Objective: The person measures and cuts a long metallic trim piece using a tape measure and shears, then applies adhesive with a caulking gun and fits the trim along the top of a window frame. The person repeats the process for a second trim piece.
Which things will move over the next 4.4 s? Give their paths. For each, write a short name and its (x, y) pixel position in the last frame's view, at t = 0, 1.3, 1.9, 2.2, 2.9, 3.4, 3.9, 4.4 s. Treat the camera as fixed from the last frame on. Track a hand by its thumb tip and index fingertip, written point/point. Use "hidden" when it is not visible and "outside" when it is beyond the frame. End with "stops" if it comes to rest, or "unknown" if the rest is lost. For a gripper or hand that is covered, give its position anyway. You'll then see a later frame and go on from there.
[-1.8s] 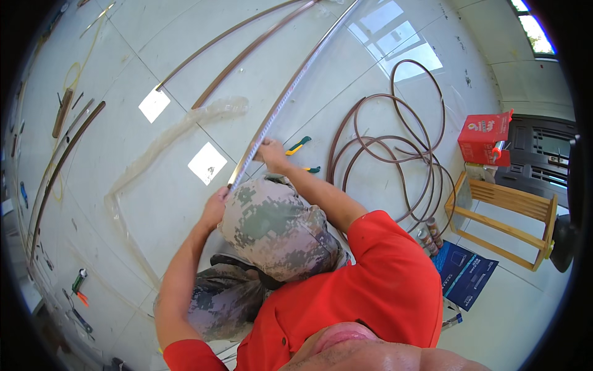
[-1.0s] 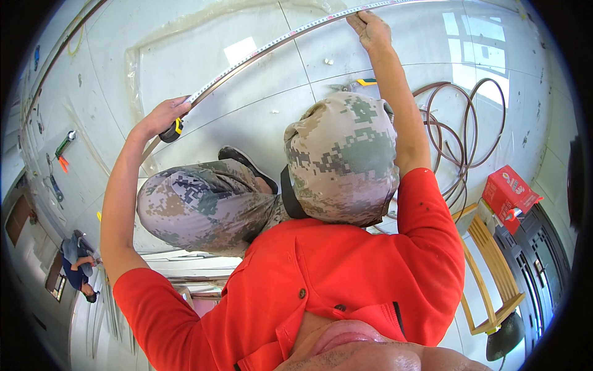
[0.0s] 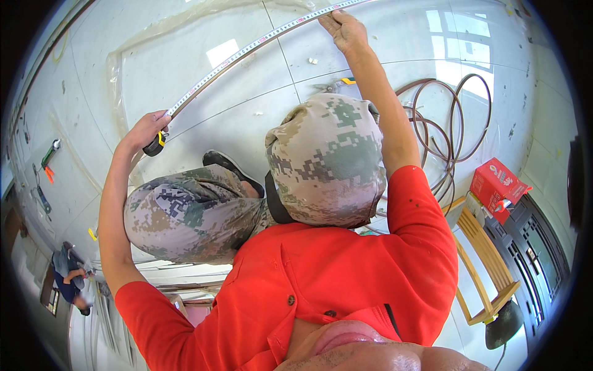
yellow and black tape measure: (155, 143) (145, 141) (145, 147) (145, 148) (146, 150) (146, 153) (150, 155) (153, 157)
yellow and green handled shears: (339, 84) (339, 90) (318, 81) (318, 78) (303, 74) stops
long bronze metallic trim strip: (269, 39) (254, 36) (259, 40) (259, 41) (259, 45) (264, 45) (282, 38) (294, 34)
left hand: (170, 116)/(166, 127) (157, 113)/(153, 125) (159, 119)/(156, 130) (159, 121)/(156, 131) (161, 122)/(156, 133) (161, 125)/(165, 130) (164, 126)/(164, 134) (161, 128)/(165, 125)
right hand: (337, 13)/(331, 10) (342, 103)/(341, 98) (317, 77)/(312, 85) (323, 81)/(308, 76) (305, 86)/(300, 62) (303, 85)/(299, 63) (302, 84)/(295, 64) (302, 83)/(294, 70)

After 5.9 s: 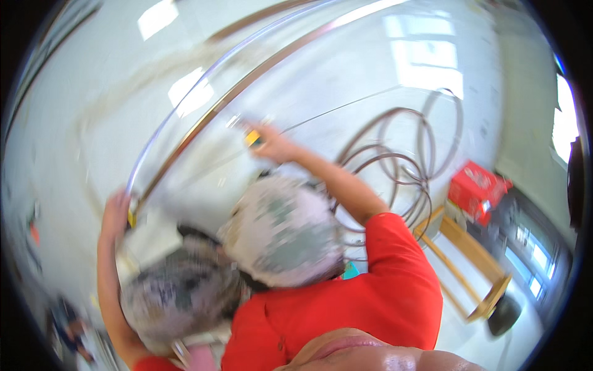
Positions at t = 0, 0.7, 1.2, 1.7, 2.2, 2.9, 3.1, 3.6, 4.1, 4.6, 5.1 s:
yellow and black tape measure: (131, 216) (176, 165) (164, 154) (157, 133) (155, 142) stops
yellow and green handled shears: (250, 136) (248, 141) (250, 146) (253, 146) (256, 143) (254, 145) (256, 142) (253, 147) (257, 167) (276, 166) (259, 157)
long bronze metallic trim strip: (259, 70) (300, 51) (287, 64) (260, 90) (258, 93) (260, 92) (259, 91) (264, 92) (259, 96) (264, 103) (263, 108)
left hand: (127, 196)/(130, 196) (191, 131)/(196, 141) (172, 123)/(174, 132) (164, 124)/(160, 126) (223, 140)/(217, 128) (221, 141)/(215, 128) (222, 140)/(216, 126) (223, 140)/(218, 127) (229, 130)/(227, 121) (242, 132)/(245, 132) (247, 128)/(252, 123)
right hand: (253, 149)/(242, 126) (252, 158)/(236, 135) (255, 161)/(242, 137) (263, 160)/(249, 138) (263, 155)/(249, 134) (259, 155)/(257, 145) (260, 154)/(265, 147) (261, 161)/(264, 158) (273, 178)/(270, 176) (279, 181)/(273, 175) (247, 177)/(245, 174)

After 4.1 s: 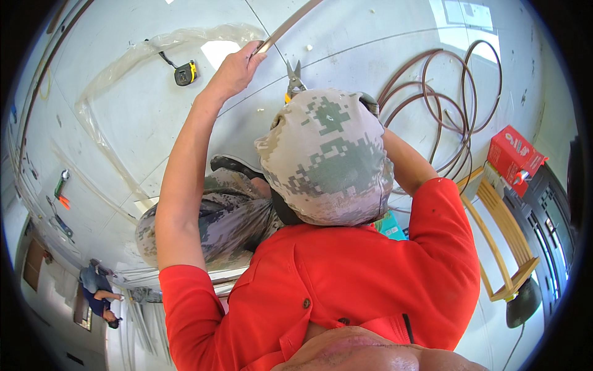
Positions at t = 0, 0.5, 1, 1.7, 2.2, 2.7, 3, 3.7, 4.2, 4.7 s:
yellow and green handled shears: (294, 85) (312, 84) (291, 73) (290, 74) (288, 74) (288, 77) (286, 76) (290, 75) (291, 69) (276, 86)
long bronze metallic trim strip: (292, 21) (298, 26) (297, 31) (296, 34) (296, 34) (297, 34) (296, 35) (295, 33) (314, 30) (314, 30)
shorter bronze metallic trim strip: hidden hidden hidden hidden hidden hidden hidden hidden (231, 109) (247, 71)
left hand: (262, 54)/(259, 48) (276, 54)/(279, 56) (282, 50)/(287, 47) (282, 52)/(287, 47) (281, 53)/(286, 45) (280, 56)/(285, 47) (279, 55)/(283, 47) (281, 54)/(285, 49) (273, 46)/(277, 44) outside
right hand: (311, 101)/(308, 101) (317, 106)/(311, 101) (283, 102)/(281, 100) (277, 96)/(281, 96) (277, 90)/(281, 86) (275, 98)/(270, 71) (273, 100)/(267, 78) (281, 91)/(281, 92) (281, 90)/(287, 82) (229, 110)/(208, 101)

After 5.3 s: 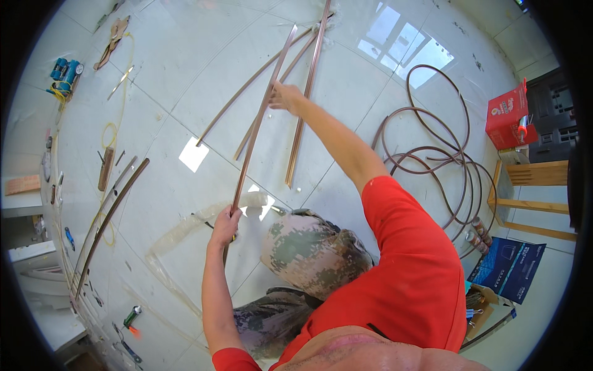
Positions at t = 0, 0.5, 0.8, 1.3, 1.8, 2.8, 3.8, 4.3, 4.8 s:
yellow and black tape measure: (226, 235) (226, 235) (229, 232) (229, 234) (208, 324) hidden hidden hidden hidden
long bronze metallic trim strip: (307, 93) (303, 102) (310, 107) (318, 75) outside hidden hidden hidden hidden
shorter bronze metallic trim strip: (257, 125) (231, 149) stops
left hand: (241, 211)/(240, 216) (187, 202)/(178, 203) (239, 234)/(224, 229) (221, 221)/(224, 224) (197, 300)/(204, 313) unknown
right hand: (274, 84)/(272, 93) (293, 150)/(304, 147) (306, 145)/(302, 146) (326, 117)/(317, 129) (458, 80)/(461, 89) unknown

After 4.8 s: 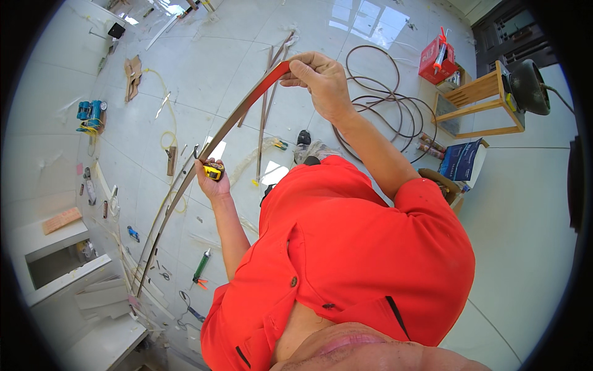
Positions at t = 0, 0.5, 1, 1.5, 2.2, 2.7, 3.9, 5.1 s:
yellow and black tape measure: (213, 171) (218, 170) (238, 174) (231, 155) (251, 131) (254, 133) (262, 128) (271, 28)
long bronze metallic trim strip: (225, 128) (231, 125) (244, 127) (255, 122) (268, 121) (271, 124) (283, 116) (290, 12)
left hand: (194, 162)/(202, 161) (200, 162)/(207, 161) (220, 160)/(228, 161) (249, 154)/(241, 148) (268, 134)/(262, 128) (270, 136)/(262, 130) (278, 133)/(272, 126) (281, 31)/(276, 32)
right hand: (295, 63)/(286, 63) (297, 60)/(290, 63) (295, 57)/(291, 59) (305, 55)/(300, 59) (324, 64)/(316, 62) (329, 68)/(320, 67) (340, 72)/(329, 66) outside

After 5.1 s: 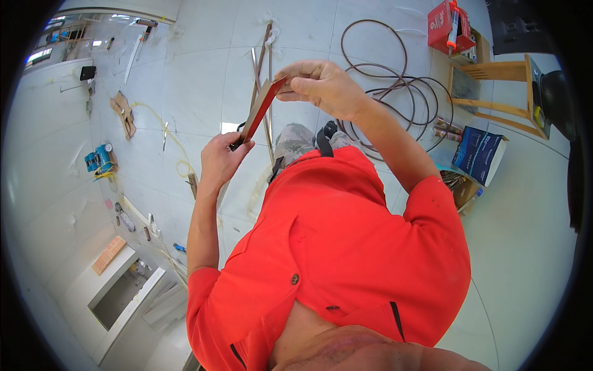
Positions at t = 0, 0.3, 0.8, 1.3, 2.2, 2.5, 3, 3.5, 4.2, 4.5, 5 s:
yellow and black tape measure: (236, 142) (246, 83) outside outside hidden hidden hidden hidden hidden hidden hidden
long bronze metallic trim strip: (248, 130) (260, 68) outside outside hidden hidden hidden hidden hidden hidden hidden
left hand: (249, 144)/(244, 140) (260, 86)/(255, 86) outside outside unknown
right hand: (291, 80)/(278, 78) (293, 19)/(287, 19) outside unknown

